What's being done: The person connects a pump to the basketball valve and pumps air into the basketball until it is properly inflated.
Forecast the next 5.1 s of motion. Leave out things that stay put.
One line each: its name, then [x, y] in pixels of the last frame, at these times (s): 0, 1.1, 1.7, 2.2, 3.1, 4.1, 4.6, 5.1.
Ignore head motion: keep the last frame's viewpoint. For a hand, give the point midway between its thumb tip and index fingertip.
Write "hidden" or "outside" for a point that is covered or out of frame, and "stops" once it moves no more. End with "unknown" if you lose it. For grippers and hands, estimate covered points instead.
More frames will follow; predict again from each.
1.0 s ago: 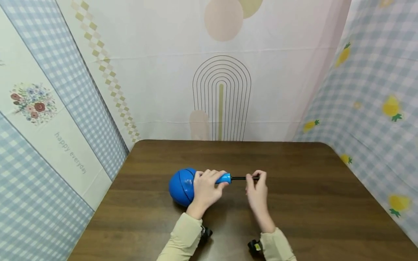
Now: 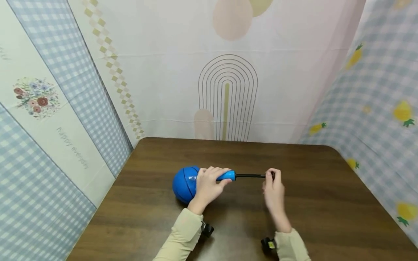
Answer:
blue hand pump with black handle: [229, 175] [230, 186] [231, 187] [224, 189] [228, 187] [233, 191] [225, 185] [229, 190]
left hand: [234, 175] [238, 185] [239, 186] [228, 188] [233, 187] [238, 189] [228, 184] [236, 190]
right hand: [265, 171] [247, 182] [249, 184] [265, 188] [264, 190] [254, 186] [259, 188] [248, 192]

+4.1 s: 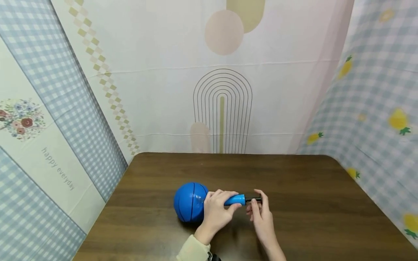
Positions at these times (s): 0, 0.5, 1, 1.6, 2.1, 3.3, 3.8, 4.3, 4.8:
small blue basketball: [192, 202] [186, 200] [190, 201] [193, 197] [187, 195] [193, 193] [194, 192] [198, 194] [199, 194]
blue hand pump with black handle: [235, 199] [226, 194] [231, 200] [232, 197] [225, 190] [230, 190] [232, 191] [239, 196] [240, 197]
left hand: [240, 197] [229, 193] [238, 199] [239, 196] [230, 188] [237, 188] [239, 189] [248, 196] [230, 195]
right hand: [255, 194] [261, 195] [250, 199] [247, 198] [255, 193] [251, 193] [250, 193] [247, 196] [248, 196]

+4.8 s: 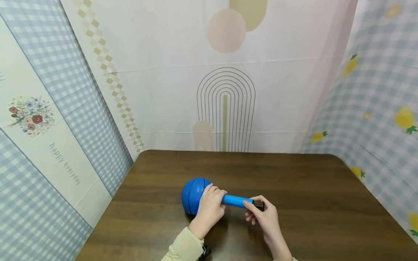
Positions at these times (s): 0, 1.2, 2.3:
left hand: [229, 198] [218, 197] unknown

